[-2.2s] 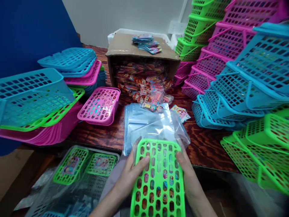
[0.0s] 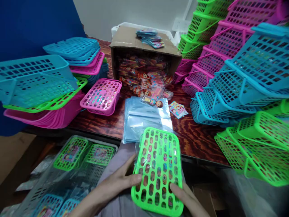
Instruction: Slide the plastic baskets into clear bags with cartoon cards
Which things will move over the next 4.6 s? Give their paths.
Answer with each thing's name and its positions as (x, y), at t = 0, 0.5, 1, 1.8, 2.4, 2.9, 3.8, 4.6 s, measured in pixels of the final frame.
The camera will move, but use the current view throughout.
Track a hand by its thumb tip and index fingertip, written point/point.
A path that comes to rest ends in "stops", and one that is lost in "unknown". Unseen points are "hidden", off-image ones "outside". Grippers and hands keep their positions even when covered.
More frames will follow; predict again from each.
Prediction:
green lidded plastic basket: (158, 171) (158, 164) (160, 163) (158, 163) (158, 169) (159, 165) (172, 131) (170, 132)
clear plastic bag: (158, 161) (158, 157) (161, 156) (157, 157) (158, 163) (159, 159) (172, 130) (172, 130)
left hand: (143, 177)/(146, 155) (139, 170)/(144, 164) (158, 167)/(156, 173) (132, 145)/(132, 138) (149, 171)/(149, 151) (149, 176)/(149, 152) (165, 131)/(160, 126) (160, 132)/(157, 129)
right hand: (174, 188)/(164, 173) (175, 181)/(171, 170) (179, 183)/(171, 179) (176, 139)/(169, 136) (168, 165)/(171, 156) (173, 176)/(170, 163) (196, 138)/(194, 132) (203, 149)/(202, 144)

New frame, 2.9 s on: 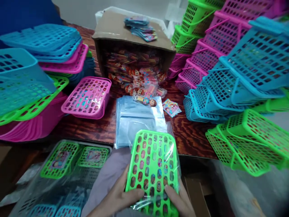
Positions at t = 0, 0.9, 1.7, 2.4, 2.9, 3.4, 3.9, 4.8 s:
green lidded plastic basket: (153, 172) (166, 134) (164, 135) (157, 131) (158, 124) (159, 127) (160, 124) (161, 122)
clear plastic bag: (153, 165) (167, 132) (166, 132) (158, 130) (159, 123) (160, 125) (161, 122) (161, 122)
left hand: (143, 189)/(143, 158) (159, 136)/(153, 128) (153, 137)/(151, 131) (148, 135)/(143, 129) (151, 128)/(145, 121) (154, 130)/(144, 123) (162, 151)/(170, 142) (169, 145)/(169, 148)
right hand: (168, 183)/(165, 166) (189, 140)/(188, 135) (196, 152)/(196, 148) (182, 142)/(179, 142) (179, 135)/(179, 133) (181, 142)/(181, 140) (184, 137)/(182, 137) (188, 146)/(188, 139)

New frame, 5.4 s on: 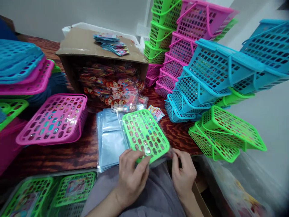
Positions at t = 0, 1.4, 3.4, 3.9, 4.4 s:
left hand: (145, 161)/(151, 158) (118, 127)/(119, 118) (148, 163)/(151, 159) (144, 154)/(150, 153) (144, 155)/(150, 156)
right hand: (174, 152)/(172, 148) (165, 118)/(162, 115) (161, 107)/(162, 110) unknown

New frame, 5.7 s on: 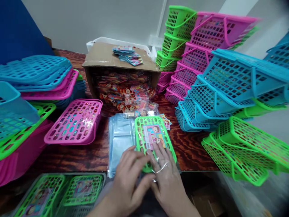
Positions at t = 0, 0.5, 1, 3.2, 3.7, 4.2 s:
green lidded plastic basket: (154, 142) (156, 143) (157, 144) (87, 179) (94, 178) (94, 178)
clear plastic bag: (155, 145) (157, 146) (157, 144) (87, 179) (94, 178) (94, 178)
cartoon card: (154, 137) (153, 137) (158, 137) (84, 184) (90, 181) (90, 181)
left hand: (150, 174)/(152, 158) (138, 136)/(137, 137) (142, 139)/(144, 141) (84, 191)/(85, 190) unknown
right hand: (149, 172)/(148, 152) (176, 145)/(174, 138) (170, 143)/(167, 136) (127, 192)/(127, 190) (127, 190)/(127, 189) (182, 167)/(176, 169)

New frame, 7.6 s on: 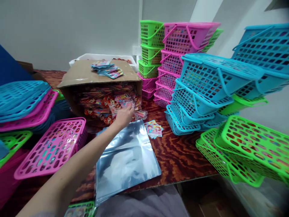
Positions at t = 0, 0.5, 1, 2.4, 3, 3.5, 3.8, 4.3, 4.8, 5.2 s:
green lidded plastic basket: hidden hidden (251, 193) (176, 216) outside outside outside outside outside outside
clear plastic bag: (127, 160) (127, 160) (127, 160) (124, 154) (122, 156) (123, 156) (121, 151) (119, 160) (120, 156) (120, 156)
left hand: (132, 113)/(134, 113) (116, 89)/(111, 84) outside/(190, 158) (120, 174)/(119, 177) (117, 179)/(117, 178) (118, 171)/(118, 174) (120, 167)/(117, 172) (111, 169)/(109, 174) (115, 166)/(112, 171) (118, 172)/(117, 170)

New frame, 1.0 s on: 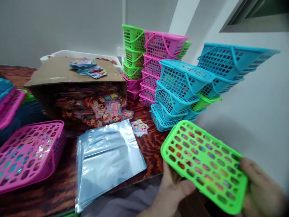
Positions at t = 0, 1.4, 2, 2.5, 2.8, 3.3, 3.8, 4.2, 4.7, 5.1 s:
green lidded plastic basket: (204, 164) (155, 201) (139, 210) outside outside outside outside outside stops
clear plastic bag: (111, 160) (109, 156) (106, 157) (107, 157) (104, 153) (101, 162) (103, 156) (102, 156) (103, 153) (104, 150)
left hand: (193, 185)/(169, 149) (105, 175)/(104, 179) (102, 181)/(102, 180) (103, 172)/(103, 176) (104, 168)/(101, 173) (94, 169)/(92, 175) (99, 165)/(95, 172) (102, 171)/(101, 170) (105, 157)/(102, 160) (108, 163)/(111, 154)
right hand: (236, 155)/(232, 159) (174, 194)/(167, 198) unknown

